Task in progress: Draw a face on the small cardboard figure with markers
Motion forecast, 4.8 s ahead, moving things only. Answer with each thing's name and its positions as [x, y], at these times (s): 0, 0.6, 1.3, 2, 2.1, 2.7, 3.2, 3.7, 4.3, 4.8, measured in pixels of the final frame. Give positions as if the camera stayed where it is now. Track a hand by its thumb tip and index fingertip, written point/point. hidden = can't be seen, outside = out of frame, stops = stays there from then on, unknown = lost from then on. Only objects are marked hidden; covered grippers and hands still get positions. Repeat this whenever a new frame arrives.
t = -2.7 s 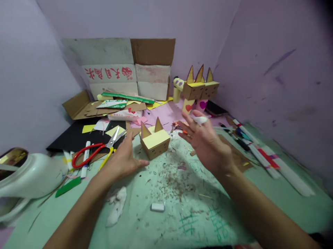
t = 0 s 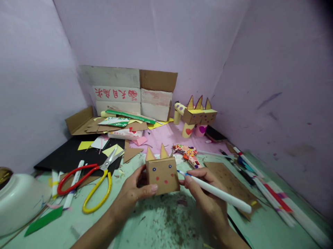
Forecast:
white marker with blue tip: [214, 191] [213, 197] [210, 199] [213, 198] [211, 198] [209, 198] [219, 204] [200, 204] [195, 203] [196, 203]
right hand: [186, 175]/[186, 177] [184, 180]/[185, 182] [182, 181]/[182, 183] [183, 180]/[184, 182] [183, 180]/[183, 183] [181, 181]/[181, 182] [188, 181]/[189, 182] [176, 190]/[173, 187] [171, 190]/[169, 189] [172, 189]/[170, 188]

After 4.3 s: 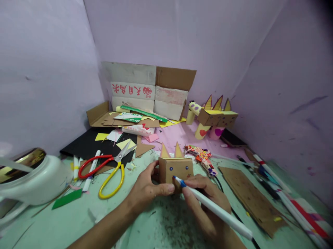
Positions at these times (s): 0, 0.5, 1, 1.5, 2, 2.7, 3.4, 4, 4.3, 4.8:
white marker with blue tip: [212, 207] [213, 206] [214, 208] [215, 208] [236, 207] [224, 206] [222, 208] [222, 210] [229, 205] [223, 205]
left hand: [174, 187]/[166, 162] [174, 187]/[166, 162] [174, 186]/[167, 161] [174, 187]/[167, 162] [170, 180]/[165, 161] [172, 180]/[167, 163] stops
right hand: [185, 189]/[184, 188] [186, 188]/[185, 187] [185, 190]/[184, 188] [188, 189]/[187, 188] [204, 183]/[204, 181] [194, 190]/[192, 190] [193, 190]/[191, 190] [191, 192]/[191, 194] [197, 188]/[195, 190] [194, 187]/[192, 189]

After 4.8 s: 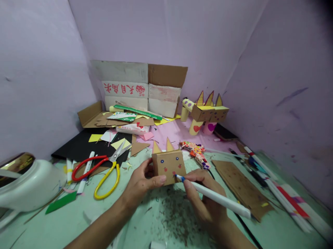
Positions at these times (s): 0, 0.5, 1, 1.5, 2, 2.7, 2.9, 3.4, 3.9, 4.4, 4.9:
small cardboard animal head with pointed ears: [169, 167] [169, 168] [167, 165] [164, 162] [166, 166] [166, 166] [166, 166] [167, 165] [168, 171] stops
white marker with blue tip: [213, 196] [214, 194] [228, 181] [217, 176] [244, 209] [222, 210] [236, 212] [194, 171] [207, 179] [203, 183] [242, 187]
white marker cap: [159, 245] [159, 245] [159, 245] [159, 245] [159, 245] [163, 207] [153, 187] [152, 176] [152, 167] [151, 159] [151, 156]
left hand: [167, 177]/[162, 159] [166, 177]/[161, 159] [161, 178]/[158, 155] [161, 177]/[157, 153] [161, 187]/[154, 162] [168, 214]/[167, 215] [157, 195]/[156, 185] [161, 183]/[155, 158] [166, 180]/[163, 166] [172, 184]/[166, 167] [169, 185]/[164, 169]
right hand: [186, 182]/[185, 183] [187, 180]/[187, 184] [208, 161]/[201, 157] [200, 163]/[198, 155] [212, 182]/[202, 174] [197, 201]/[195, 212] [210, 185]/[201, 179] [181, 170]/[181, 156] [185, 175]/[188, 159] [184, 174]/[188, 160] [210, 170]/[201, 163]

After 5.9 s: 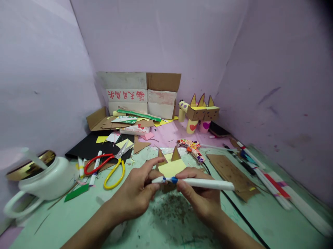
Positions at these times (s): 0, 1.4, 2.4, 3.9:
small cardboard animal head with pointed ears: [172, 168] [172, 168] [172, 168] [164, 162]
white marker with blue tip: [200, 183] [193, 181] hidden [202, 165]
white marker cap: [158, 181] [166, 184] hidden [187, 150]
left hand: [159, 185]/[166, 161] [161, 181]/[170, 182] [159, 197]/[149, 154] [150, 153]/[150, 148]
right hand: [177, 181]/[176, 181] [184, 170]/[177, 184] unknown

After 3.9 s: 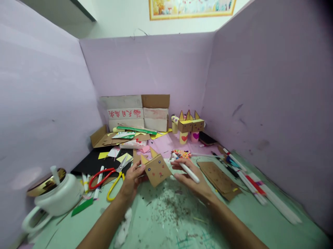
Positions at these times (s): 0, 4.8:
small cardboard animal head with pointed ears: [157, 170] [166, 139]
left hand: [146, 164]/[147, 160] [110, 161]/[113, 171]
right hand: [176, 172]/[176, 163] [163, 194]/[156, 191]

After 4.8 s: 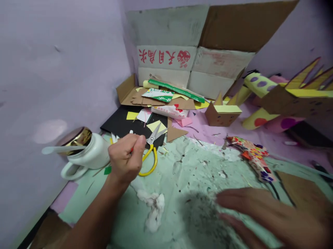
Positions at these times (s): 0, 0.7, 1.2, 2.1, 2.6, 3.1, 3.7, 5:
crumpled white tissue: [152, 208] [201, 194] [188, 241] hidden hidden hidden hidden hidden
white plastic packet with red print: [170, 111] [170, 111] [170, 111] [170, 111] [170, 111] [170, 111] [175, 112] [163, 109]
flat brown cardboard sheet: [158, 101] [158, 101] [158, 101] [158, 101] [158, 101] [158, 101] [158, 101] [160, 93]
left hand: [141, 138]/[145, 152] [155, 145]/[156, 154] [161, 150]/[160, 159] [161, 149]/[160, 153] unknown
right hand: [223, 217]/[209, 204] [221, 221]/[194, 201] outside unknown

